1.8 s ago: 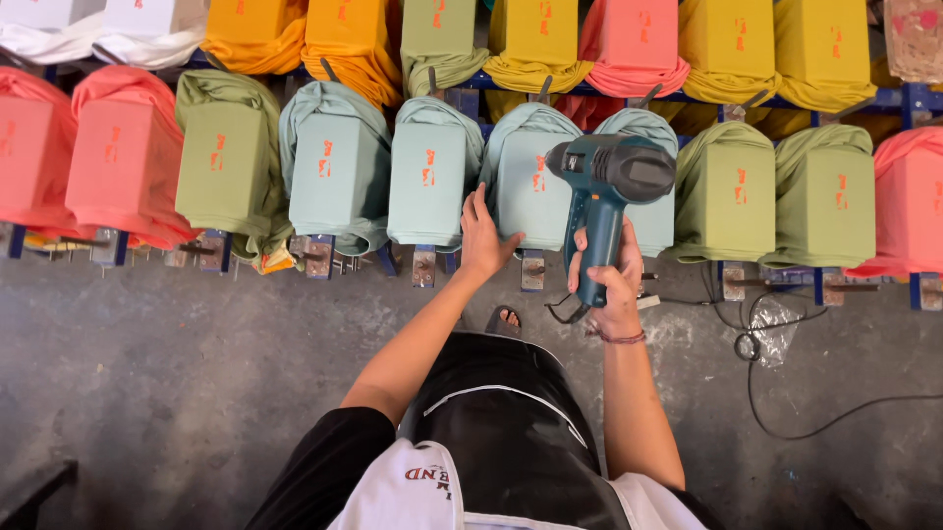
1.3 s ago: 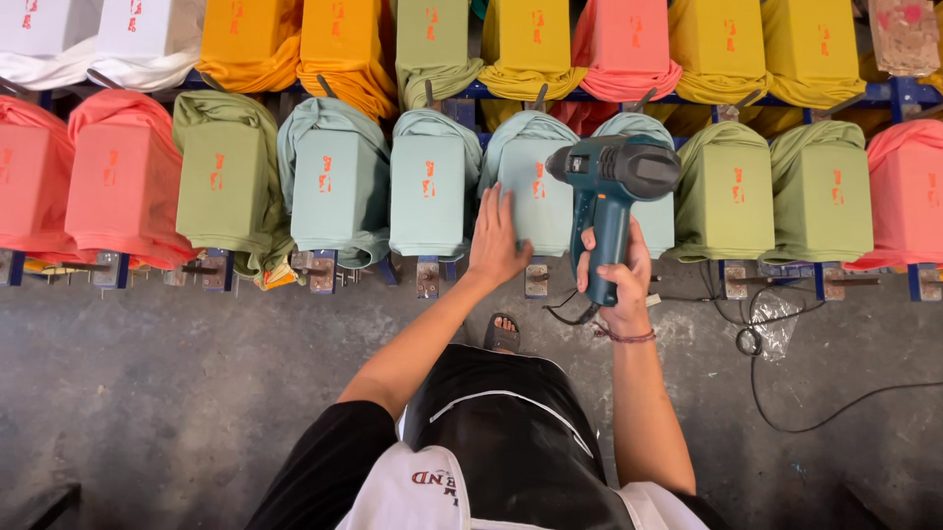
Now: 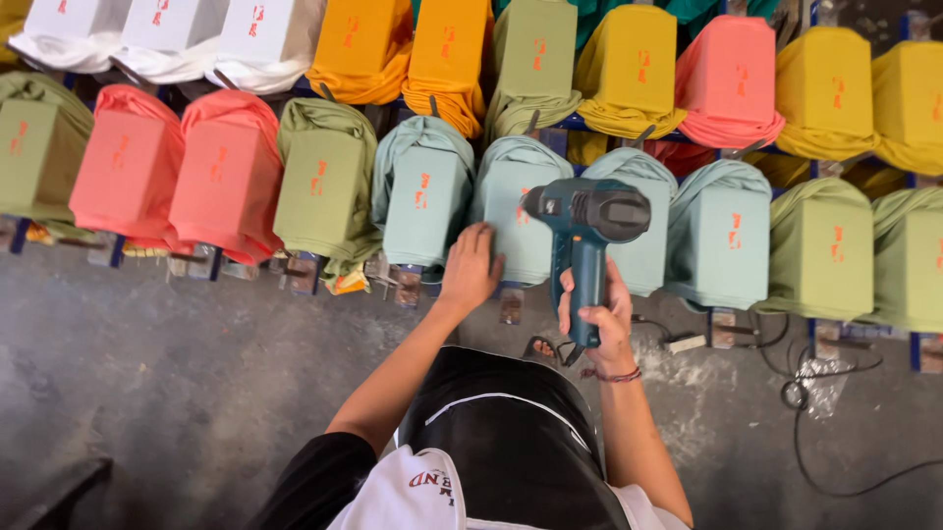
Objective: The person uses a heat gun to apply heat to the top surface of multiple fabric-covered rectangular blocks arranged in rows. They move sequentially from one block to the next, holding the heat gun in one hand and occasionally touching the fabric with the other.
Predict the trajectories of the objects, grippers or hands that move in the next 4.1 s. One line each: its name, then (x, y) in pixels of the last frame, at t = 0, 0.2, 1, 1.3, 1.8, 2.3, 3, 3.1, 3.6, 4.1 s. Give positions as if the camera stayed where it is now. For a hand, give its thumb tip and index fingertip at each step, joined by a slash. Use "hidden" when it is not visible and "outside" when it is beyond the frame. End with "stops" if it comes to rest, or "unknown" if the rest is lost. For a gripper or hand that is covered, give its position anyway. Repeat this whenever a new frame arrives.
teal and black corded heat gun: (588, 231) (578, 223) (575, 229) (575, 231) (581, 230) (580, 235) (543, 212) (546, 201) (427, 223) (425, 196)
left hand: (499, 257)/(491, 228) (494, 265)/(489, 236) (489, 259)/(475, 222) (489, 259)/(471, 219) (484, 236)/(463, 243) (490, 258)/(469, 271) (540, 371)/(547, 359) (515, 353)/(517, 349) (236, 303)/(231, 326) (342, 332)/(340, 299)
right hand: (581, 313)/(584, 251) (557, 303)/(572, 243) (558, 311)/(570, 247) (559, 312)/(571, 247) (565, 315)/(579, 248) (569, 321)/(578, 253) (532, 307)/(537, 245) (527, 300)/(539, 243) (406, 301)/(427, 246) (401, 273)/(425, 217)

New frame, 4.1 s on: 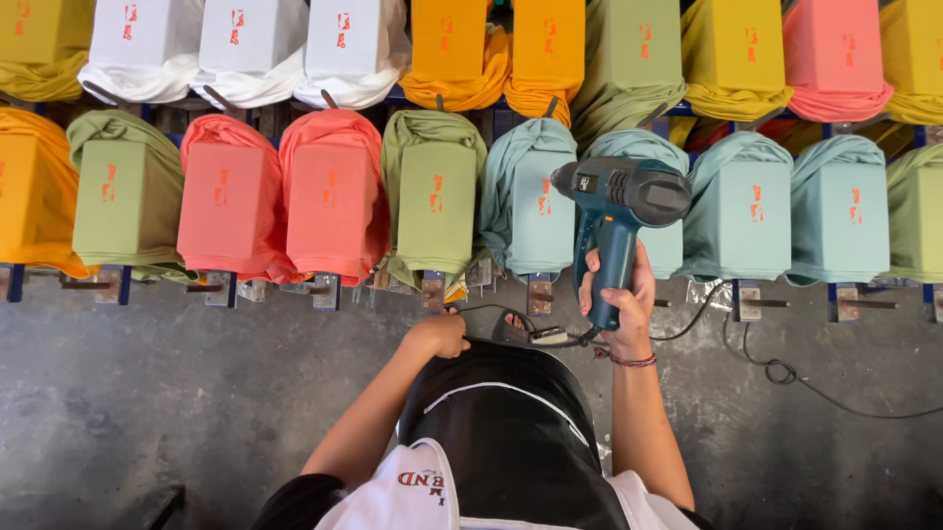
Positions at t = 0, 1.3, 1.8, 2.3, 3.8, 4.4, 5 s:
teal and black corded heat gun: (619, 212) (617, 248) (613, 246) (474, 232) (434, 195) (436, 207) (305, 218)
left hand: (466, 345)/(451, 311) (530, 292)/(507, 252) (520, 299)/(500, 262) (385, 243)/(393, 225) (405, 284)/(388, 248) (405, 293)/(388, 260) (297, 322)/(286, 336)
right hand: (602, 293)/(615, 232) (610, 330)/(617, 262) (610, 332)/(610, 265) (482, 315)/(479, 249) (422, 283)/(437, 219) (428, 297)/(439, 233) (304, 304)/(313, 237)

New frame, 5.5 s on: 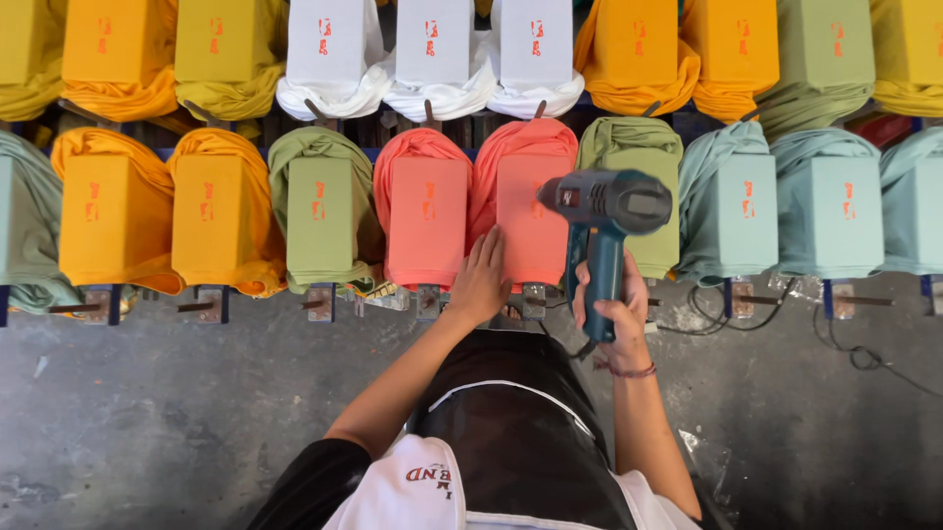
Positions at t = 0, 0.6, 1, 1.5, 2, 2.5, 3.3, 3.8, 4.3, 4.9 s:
teal and black corded heat gun: (606, 222) (604, 241) (609, 216) (612, 215) (610, 211) (535, 236) (434, 247) stops
left hand: (511, 281)/(503, 244) (518, 300)/(492, 258) (519, 298)/(493, 258) (520, 298)/(493, 259) (518, 298)/(494, 259) (495, 322)/(480, 306) (386, 288)/(378, 253) (386, 284)/(369, 245) (394, 289)/(372, 253) (393, 291)/(368, 254)
right hand: (594, 306)/(603, 245) (598, 323)/(601, 256) (598, 305)/(604, 238) (601, 302)/(607, 238) (601, 299)/(606, 235) (554, 322)/(540, 257) (424, 333)/(438, 269) stops

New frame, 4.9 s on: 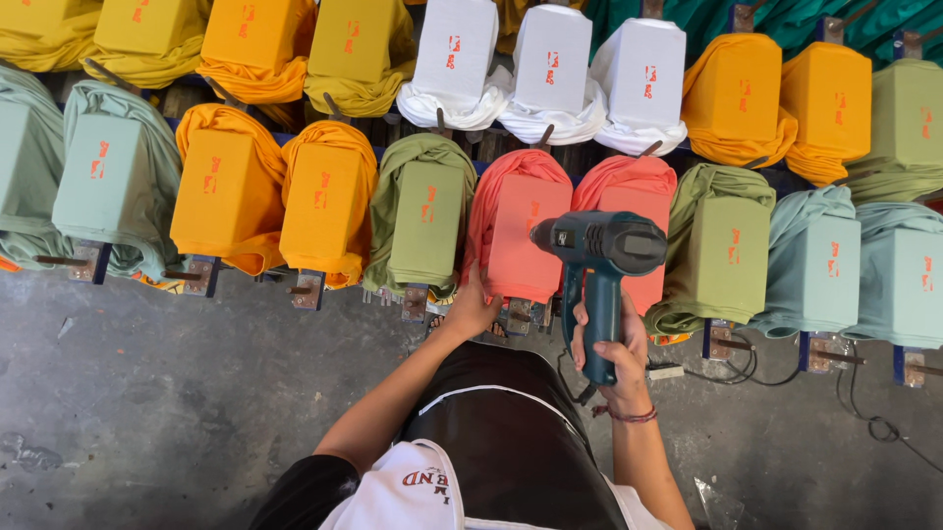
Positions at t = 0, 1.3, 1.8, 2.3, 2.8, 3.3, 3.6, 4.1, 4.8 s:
teal and black corded heat gun: (601, 262) (440, 260) (440, 227) (436, 213) (441, 214) (445, 215) (439, 241) (423, 246) (281, 179)
left hand: (502, 298)/(478, 259) (273, 324)/(258, 349) (384, 306)/(393, 287) (398, 288)/(387, 246) (404, 292)/(392, 256) (402, 292)/(388, 255) (401, 291)/(387, 254) (384, 310)/(372, 274) (274, 257)/(274, 231)
right hand: (591, 344)/(595, 282) (423, 342)/(445, 279) (422, 310)/(442, 249) (420, 299)/(438, 238) (424, 300)/(441, 237) (430, 299)/(445, 238) (427, 326)/(441, 262) (412, 327)/(424, 264) (263, 263)/(287, 203)

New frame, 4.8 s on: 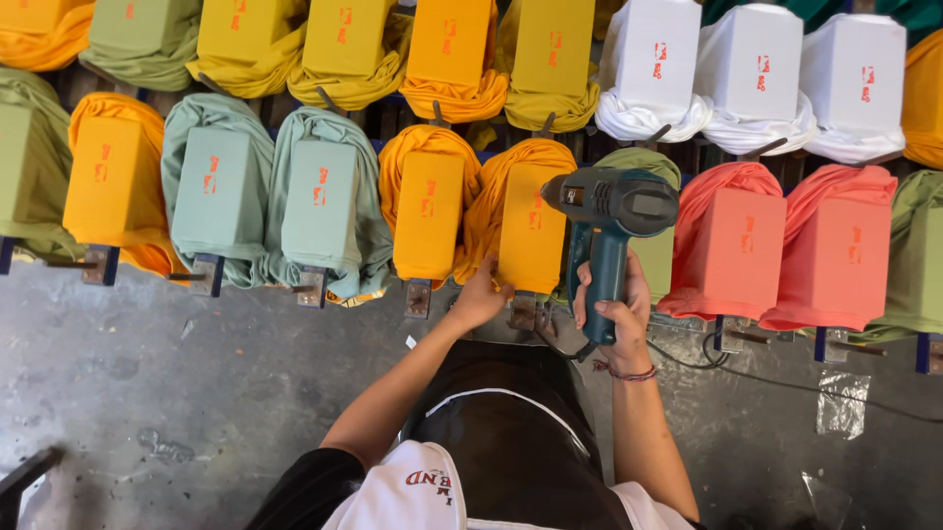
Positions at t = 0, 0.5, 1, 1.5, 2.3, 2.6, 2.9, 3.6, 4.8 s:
teal and black corded heat gun: (609, 221) (601, 227) (603, 229) (604, 231) (562, 236) (456, 237) (430, 195) (430, 214) (436, 231)
left hand: (512, 283)/(496, 254) (513, 296)/(496, 258) (512, 293)/(497, 263) (513, 293)/(496, 263) (485, 315)/(477, 306) (388, 250)/(389, 260) (393, 272)/(387, 240) (410, 283)/(394, 248) (402, 290)/(386, 252)
right hand: (596, 306)/(606, 243) (590, 313)/(600, 250) (593, 316)/(600, 252) (597, 320)/(600, 254) (562, 322)/(565, 258) (462, 327)/(463, 262) (415, 284)/(430, 224) (419, 302)/(433, 237) (430, 319)/(440, 252)

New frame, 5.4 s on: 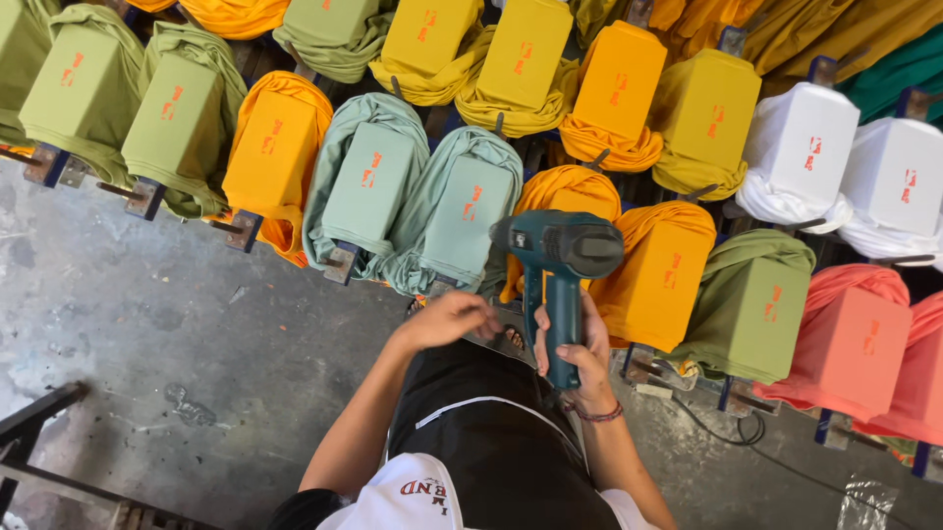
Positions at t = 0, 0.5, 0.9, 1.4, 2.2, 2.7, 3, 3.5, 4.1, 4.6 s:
teal and black corded heat gun: (560, 264) (501, 224) (494, 223) (495, 234) (488, 262) (502, 261) (525, 263) (489, 231) (458, 243) (445, 237)
left hand: (489, 318)/(503, 321) (433, 265)/(426, 226) (433, 275)/(424, 230) (435, 282)/(423, 242) (428, 285)/(421, 244) (453, 252)/(443, 220) (474, 247)/(466, 199) (440, 270)/(436, 236) (448, 397)/(472, 373) (271, 318)/(261, 336)
right hand: (558, 352)/(564, 287) (470, 302)/(498, 246) (462, 303)/(488, 247) (468, 314)/(490, 255) (456, 341)/(485, 279) (468, 341)/(497, 276) (488, 338)/(521, 281) (456, 315)/(482, 255) (429, 328)/(458, 265) (406, 296)/(436, 256)

